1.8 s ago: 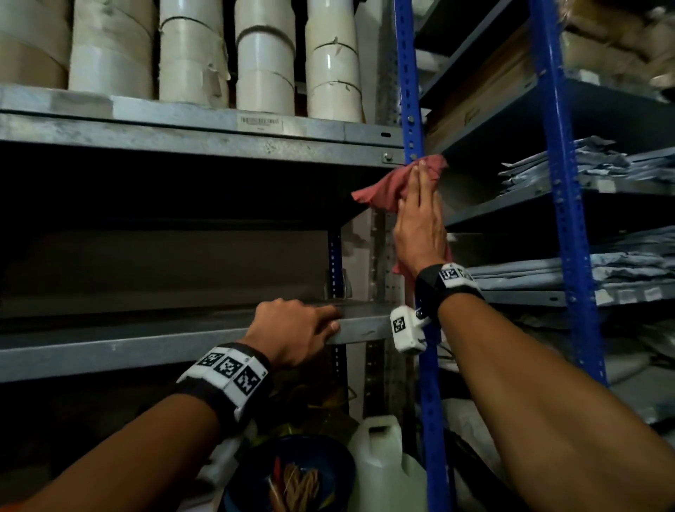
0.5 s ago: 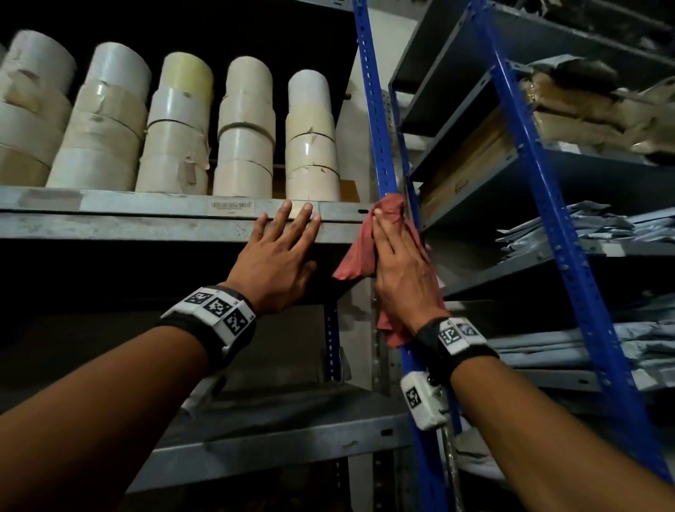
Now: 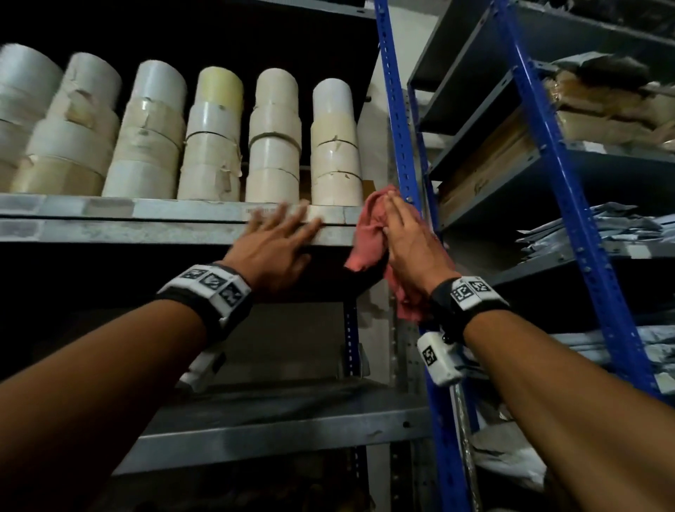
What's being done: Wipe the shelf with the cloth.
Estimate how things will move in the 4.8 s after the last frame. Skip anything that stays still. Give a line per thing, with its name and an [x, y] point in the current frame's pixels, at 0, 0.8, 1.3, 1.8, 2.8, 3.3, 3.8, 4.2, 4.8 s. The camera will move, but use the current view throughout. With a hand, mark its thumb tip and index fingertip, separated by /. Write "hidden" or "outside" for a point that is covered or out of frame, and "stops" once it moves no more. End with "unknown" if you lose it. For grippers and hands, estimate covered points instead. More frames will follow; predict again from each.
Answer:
red cloth: [382, 243] [350, 229] [380, 249] [378, 249] [242, 244] [277, 233] [90, 258] [261, 255] [164, 258]
left hand: [308, 255]/[316, 211] [252, 259]/[263, 209] [244, 262]/[262, 210] [240, 266]/[260, 210] [58, 232]/[48, 192] [55, 231]/[45, 190] [49, 237]/[42, 192] [52, 236]/[40, 193] [38, 240]/[39, 195]
right hand: [393, 232]/[393, 191] [351, 251]/[346, 195] [349, 251]/[349, 200] [362, 250]/[373, 202] [239, 261]/[236, 196] [260, 248]/[281, 197] [111, 248]/[96, 192] [226, 254]/[236, 195] [119, 239]/[124, 192]

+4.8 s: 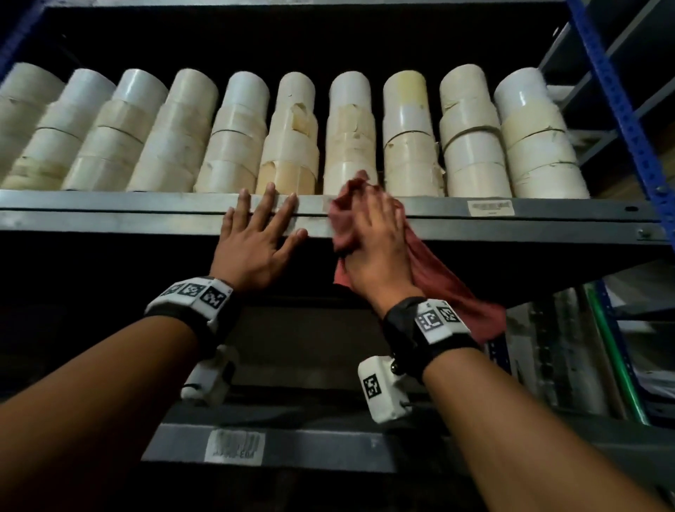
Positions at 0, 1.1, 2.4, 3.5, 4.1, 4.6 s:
red cloth: [395, 253] [167, 247] [238, 252] [190, 244] [157, 230] [112, 225]
left hand: [300, 234]/[292, 194] [154, 217]/[136, 184] [281, 228]/[259, 193] [192, 211]/[181, 187] [151, 206]/[126, 188] [102, 201]/[67, 189]
right hand: [355, 234]/[363, 188] [185, 224]/[165, 188] [291, 239]/[293, 199] [251, 246]/[267, 204] [257, 259]/[254, 206] [238, 211]/[222, 182]

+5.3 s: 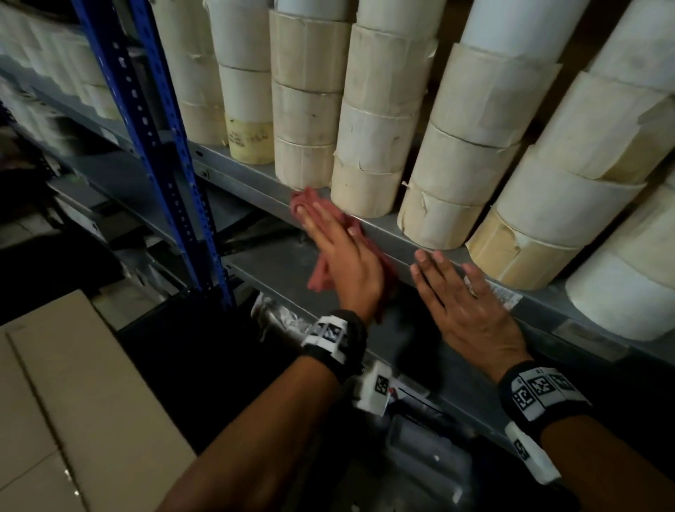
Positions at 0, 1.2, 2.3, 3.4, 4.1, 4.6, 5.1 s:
red cloth: [335, 241] [247, 193] [345, 342] [282, 295] [253, 271] [229, 259] [229, 258]
left hand: [346, 221]/[306, 198] [220, 169]/[196, 162] [347, 339]/[324, 327] [299, 297]/[270, 292] [270, 277]/[240, 275] [239, 262]/[217, 257] [241, 267]/[217, 259]
right hand: [437, 298]/[417, 259] [435, 296]/[420, 257] [372, 344]/[360, 324] [376, 339]/[366, 321] [376, 339]/[366, 321] [374, 340]/[365, 322] [289, 315]/[286, 274]

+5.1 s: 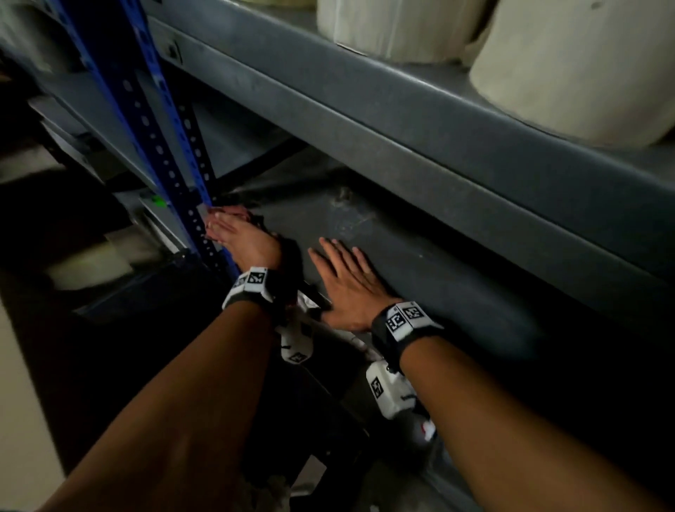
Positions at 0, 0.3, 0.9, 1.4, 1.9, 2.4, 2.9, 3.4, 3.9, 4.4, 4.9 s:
red cloth: [232, 217] [229, 216] [205, 174] [210, 118] [170, 113] [265, 230] [353, 317] outside hidden hidden hidden
left hand: [250, 232]/[214, 218] [253, 228]/[215, 216] [210, 175]/[176, 157] [187, 99]/[129, 66] [220, 163]/[172, 112] [310, 242]/[290, 230] [368, 305]/[361, 286] outside outside unknown
right hand: [319, 312]/[316, 249] [309, 303]/[313, 246] [308, 296]/[313, 244] [304, 296]/[311, 243] [306, 295]/[312, 245] [309, 296]/[320, 239] [439, 404]/[458, 342] outside outside unknown

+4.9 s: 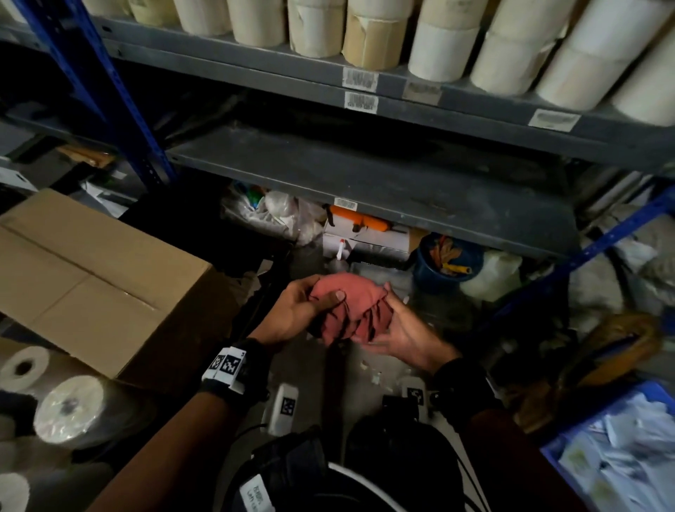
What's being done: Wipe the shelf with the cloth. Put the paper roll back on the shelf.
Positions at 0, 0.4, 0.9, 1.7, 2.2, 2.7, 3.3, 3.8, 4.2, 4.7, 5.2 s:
red cloth: [350, 308] [382, 310] [404, 298] [383, 277] stops
left hand: [340, 293]/[339, 286] [370, 294]/[378, 289] [397, 291]/[394, 282] [374, 272]/[371, 268] [370, 284]/[366, 283] [370, 274]/[368, 269] [372, 310]/[370, 308] [363, 371]/[353, 365] [313, 397]/[301, 385] outside outside
right hand: [385, 283]/[361, 304] [403, 297]/[395, 286] [418, 295]/[410, 282] [394, 278]/[393, 274] [382, 284]/[382, 288] [384, 281]/[385, 278] [397, 310]/[394, 305] [405, 359]/[397, 349] [367, 363]/[357, 353] [220, 459]/[207, 451] outside

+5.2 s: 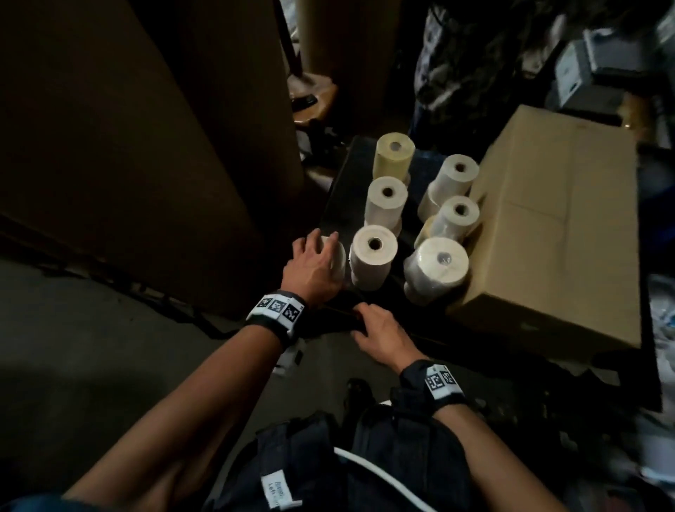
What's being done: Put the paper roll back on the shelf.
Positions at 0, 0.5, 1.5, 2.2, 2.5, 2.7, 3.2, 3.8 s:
short stack of white paper rolls: [330, 257] [278, 286] [355, 373] outside outside outside outside outside
short stack of white paper rolls: [321, 283] [319, 277] [410, 412] outside outside outside outside outside
left hand: [347, 286]/[335, 236] [297, 300]/[273, 262] [354, 414]/[364, 358] outside outside outside outside outside
right hand: [353, 335]/[355, 316] [314, 301]/[329, 255] [387, 424]/[426, 396] outside outside outside outside outside

